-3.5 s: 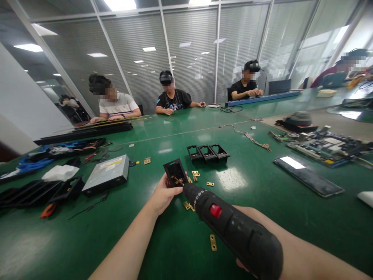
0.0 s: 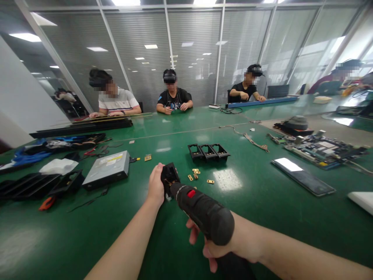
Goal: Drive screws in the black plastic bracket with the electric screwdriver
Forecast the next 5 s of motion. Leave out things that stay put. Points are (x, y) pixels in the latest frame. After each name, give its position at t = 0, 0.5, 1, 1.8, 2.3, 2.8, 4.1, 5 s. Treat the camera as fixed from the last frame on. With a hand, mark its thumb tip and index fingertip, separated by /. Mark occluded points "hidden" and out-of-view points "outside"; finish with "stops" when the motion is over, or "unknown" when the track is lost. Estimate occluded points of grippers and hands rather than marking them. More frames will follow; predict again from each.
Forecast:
black electric screwdriver with red switch: (201, 208) (194, 222) (194, 220) (198, 221) (194, 223) (194, 222) (194, 226) (194, 225)
left hand: (162, 162)/(166, 167) (159, 161)/(170, 168) (157, 160)/(171, 168) (159, 161)/(173, 169) stops
right hand: (202, 271)/(191, 235) outside/(191, 247) outside/(194, 253) (200, 277)/(207, 252) outside/(200, 249) outside/(204, 250) outside/(200, 260) outside/(205, 260)

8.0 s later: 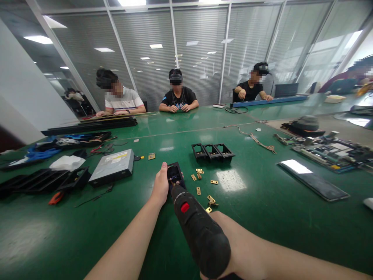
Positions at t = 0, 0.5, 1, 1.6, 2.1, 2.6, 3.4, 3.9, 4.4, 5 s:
left hand: (165, 160)/(177, 170) (166, 160)/(176, 170) (168, 160)/(176, 169) (169, 161)/(176, 169) (171, 161)/(177, 170) stops
right hand: outside/(197, 257) outside/(198, 260) outside/(202, 263) outside/(202, 264) outside/(202, 264) outside/(205, 263) outside/(205, 263) outside/(205, 264) outside/(205, 261) outside/(203, 264)

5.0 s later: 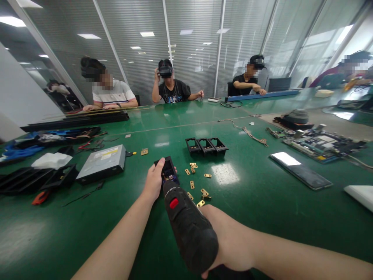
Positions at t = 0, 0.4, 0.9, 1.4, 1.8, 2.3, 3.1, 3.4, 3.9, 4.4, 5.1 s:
left hand: (165, 157)/(169, 163) (166, 157)/(169, 163) (166, 157)/(169, 164) (166, 157)/(169, 164) (166, 157)/(169, 164) (165, 157)/(169, 164) (168, 158)/(170, 164) (169, 159)/(169, 164) (161, 156)/(169, 165) (158, 155)/(169, 164) (162, 156)/(169, 164)

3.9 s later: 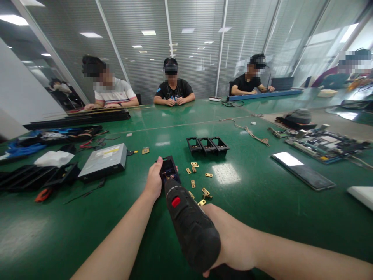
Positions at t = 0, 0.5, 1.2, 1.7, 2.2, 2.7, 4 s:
right hand: outside/(198, 257) outside/(198, 257) outside/(197, 256) outside/(197, 258) outside/(197, 257) outside/(199, 256) outside/(191, 247)

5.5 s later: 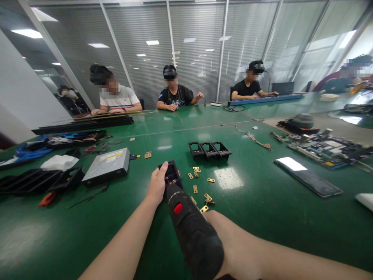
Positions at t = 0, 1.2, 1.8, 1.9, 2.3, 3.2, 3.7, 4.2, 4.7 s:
right hand: outside/(200, 262) outside/(197, 263) outside/(197, 245) outside/(198, 246) outside/(205, 250) outside/(201, 257) outside/(200, 259) outside/(200, 256) outside/(210, 254)

